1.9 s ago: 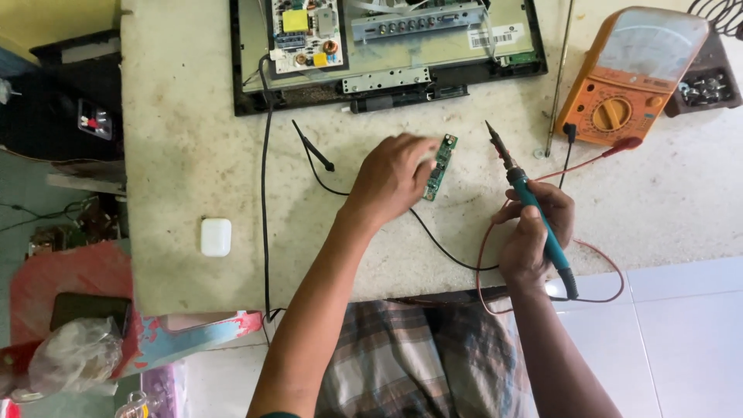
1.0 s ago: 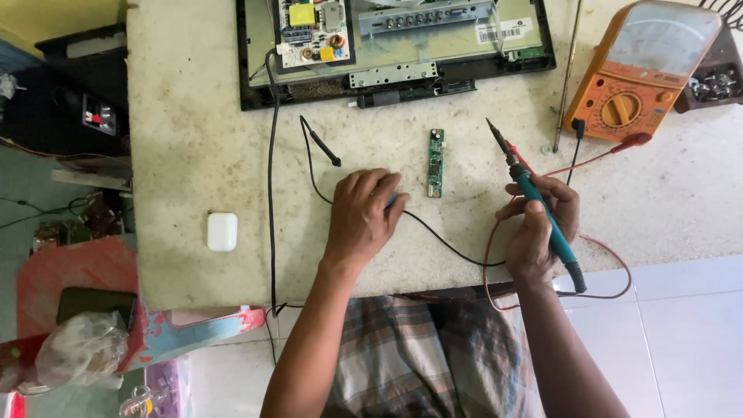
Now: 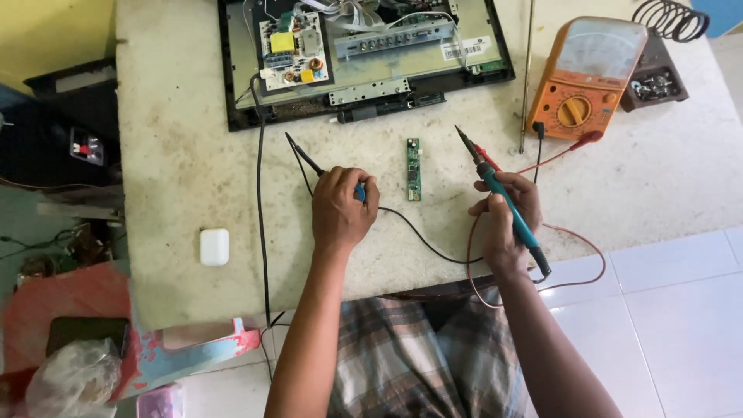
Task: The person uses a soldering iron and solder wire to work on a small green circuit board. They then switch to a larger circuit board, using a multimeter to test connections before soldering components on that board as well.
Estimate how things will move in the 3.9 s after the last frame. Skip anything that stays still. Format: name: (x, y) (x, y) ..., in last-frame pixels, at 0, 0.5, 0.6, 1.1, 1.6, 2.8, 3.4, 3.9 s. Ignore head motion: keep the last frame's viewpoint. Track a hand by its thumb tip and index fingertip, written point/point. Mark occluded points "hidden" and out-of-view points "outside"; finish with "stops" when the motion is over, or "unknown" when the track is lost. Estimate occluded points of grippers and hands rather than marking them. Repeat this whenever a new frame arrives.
teal soldering iron: (505, 202) (505, 200) (504, 200) (503, 200) (503, 199) (503, 198) (504, 198) (631, 171)
right hand: (498, 197)/(498, 177) (496, 195)/(498, 175) (495, 196)/(498, 176) (495, 196)/(498, 173) (495, 194)/(498, 173) (495, 195)/(498, 172) (496, 192)/(497, 171) (641, 167)/(642, 149)

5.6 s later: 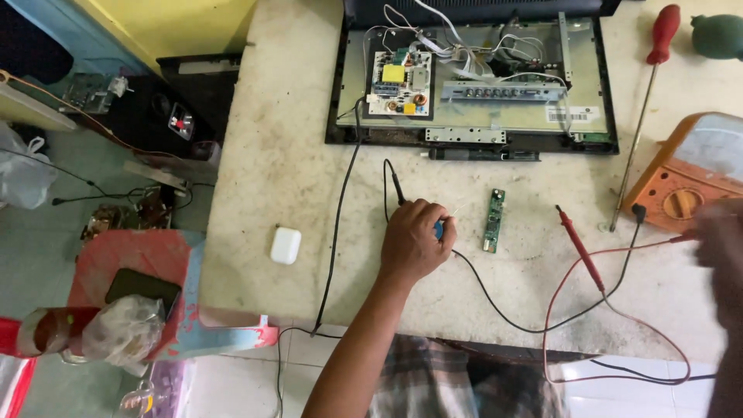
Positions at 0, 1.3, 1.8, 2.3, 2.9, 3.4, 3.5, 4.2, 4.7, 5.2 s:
small green circuit board: (493, 221) (517, 191) hidden hidden hidden hidden hidden hidden (512, 188) (512, 188)
large power supply board: (401, 81) (401, 81) (401, 82) (394, 70) (437, 45) (440, 48) (439, 51) (441, 39) (514, 6) (499, 160)
black power cable with white connector: (338, 215) hidden hidden hidden (386, 90) (381, 149) (380, 161) hidden hidden hidden
left hand: (450, 220)/(444, 223) (397, 134)/(396, 133) (364, 107)/(362, 106) (356, 85)/(363, 84) (386, 81)/(394, 77) (402, 85)/(404, 82) (405, 88)/(407, 85) (399, 80)/(401, 80) (392, 92)/(389, 97) (419, 93)/(417, 82)

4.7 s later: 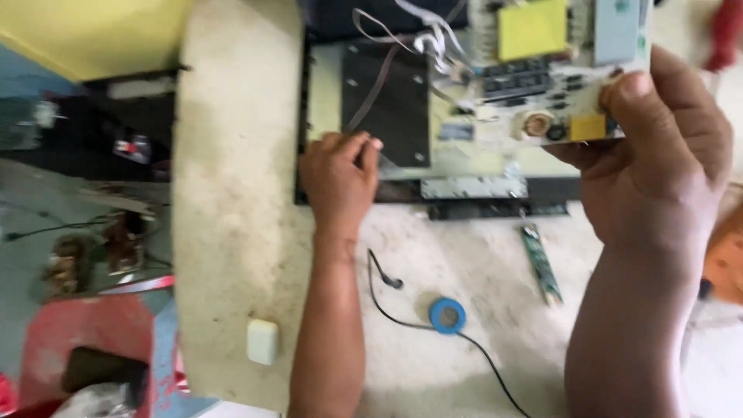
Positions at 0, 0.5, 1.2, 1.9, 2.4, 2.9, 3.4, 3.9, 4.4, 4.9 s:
small green circuit board: (540, 264) (540, 264) (540, 264) (540, 264) (540, 264) (567, 287) outside outside hidden hidden
blue solder wire spool: (447, 315) (447, 315) (447, 315) (425, 312) (417, 315) stops
large power supply board: (557, 46) (529, 243) (497, 260) (513, 274) (474, 274) stops
orange analog multimeter: (727, 255) (727, 255) (727, 255) (727, 255) (727, 255) (727, 255) (727, 255) outside outside outside
left hand: (377, 141)/(374, 146) (417, 168)/(413, 146) (438, 199)/(440, 178) (452, 315)/(444, 294) (442, 324)/(420, 304) (434, 319)/(423, 305) stops
right hand: (625, 88)/(605, 53) (576, 263)/(562, 235) (543, 282)/(541, 244) (554, 295)/(554, 261) (506, 306)/(520, 276) (579, 315)/(583, 298) outside (683, 252)/outside (700, 327)/outside (463, 322)/(499, 266)

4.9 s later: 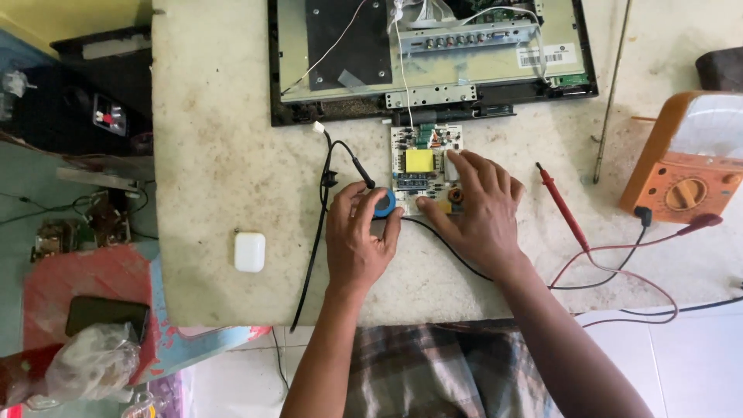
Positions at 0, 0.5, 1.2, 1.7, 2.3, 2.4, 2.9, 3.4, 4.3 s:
blue solder wire spool: (381, 203) (376, 201) (367, 201) (361, 201) (362, 202) (361, 203) (362, 204) (386, 203) (386, 203)
red multimeter probe: (563, 209) (563, 209) (563, 209) (563, 209) (576, 196) (609, 201) (655, 287) (608, 271) (554, 185)
black multimeter probe: (363, 173) (363, 173) (363, 173) (363, 173) (363, 173) (363, 173) (363, 173) (368, 167) (410, 69)
left hand: (401, 210)/(385, 192) (388, 206)/(382, 195) (379, 207)/(376, 199) (374, 209)/(372, 197) (376, 206)/(373, 200) (375, 206)/(374, 200) (378, 206)/(376, 201) (379, 179)/(364, 174) (429, 79)/(426, 64)
right hand: (422, 202)/(451, 156) (441, 195)/(448, 180) (449, 190)/(456, 172) (465, 190)/(465, 174) (576, 208)/(579, 181) (602, 216)/(609, 183) (600, 279)/(619, 280) (576, 256)/(565, 245) (531, 182)/(519, 158)

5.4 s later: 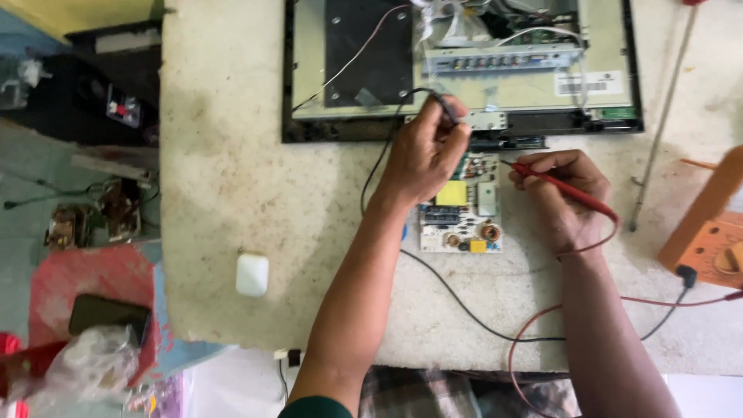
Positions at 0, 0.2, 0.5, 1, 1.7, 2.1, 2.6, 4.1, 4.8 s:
red multimeter probe: (560, 187) (541, 153) (557, 166) (550, 201) (545, 217) (543, 214) (541, 210) (532, 221) (578, 192)
black multimeter probe: (447, 110) (456, 95) (454, 106) (488, 128) (520, 150) (522, 147) (518, 146) (506, 177) (395, 130)
black power cable with white connector: (290, 356) (290, 356) (290, 356) (290, 356) (290, 356) (283, 345) (288, 246) (304, 220) (304, 220)
left hand: (464, 127)/(463, 120) (473, 121)/(469, 108) (467, 130)/(466, 121) (497, 145)/(494, 141) (332, 400)/(280, 300) (286, 322)/(276, 321) (269, 130)/(251, 127) (425, 170)/(437, 138) (428, 136)/(420, 113)
right hand: (551, 175)/(560, 179) (536, 162)/(533, 150) (542, 171)/(553, 167) (507, 184)/(517, 150) (514, 172)/(522, 170) (514, 173)/(519, 169) (510, 172)/(517, 168) (495, 188)/(504, 178) (542, 175)/(548, 162)

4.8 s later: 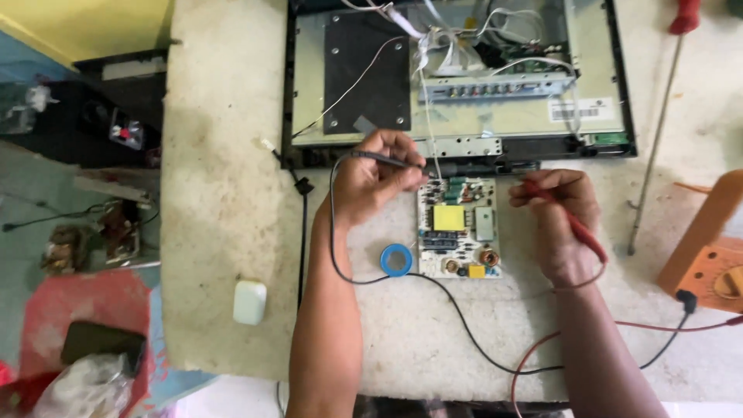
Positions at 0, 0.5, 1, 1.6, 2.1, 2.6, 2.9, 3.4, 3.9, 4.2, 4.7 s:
large power supply board: (459, 228) (459, 228) (460, 223) (476, 217) (486, 214) (451, 224) (454, 229) (454, 220) stops
red multimeter probe: (569, 218) (527, 246) (529, 257) (558, 222) (580, 212) (510, 245) (510, 248) (517, 247) (523, 247) (527, 246) (562, 237)
black multimeter probe: (389, 160) (385, 180) (402, 194) (413, 201) (415, 182) hidden hidden hidden (678, 134) (591, 176) (592, 194)
black cylindrical screwdriver: (482, 167) (482, 167) (482, 167) (482, 167) (436, 164) (385, 192) (337, 203) (682, 106) (650, 124) (665, 125) (665, 125)
left hand: (420, 167)/(412, 144) (405, 190)/(415, 192) (431, 198)/(444, 205) (447, 204)/(450, 210) (405, 181)/(404, 181) (352, 218)/(338, 213) (308, 255)/(287, 256) (657, 184)/(611, 191) (695, 160)/(631, 158) (577, 189)/(576, 165) (564, 312)/(567, 287)
right hand: (533, 201)/(538, 189) (499, 210)/(504, 201) (476, 244)/(485, 197) (504, 197)/(514, 170) (520, 191)/(517, 171) (479, 205)/(487, 193) (488, 217)/(492, 205) (516, 228)/(511, 227) (517, 227)/(520, 213) (556, 205)/(547, 194) (588, 298)/(573, 272)

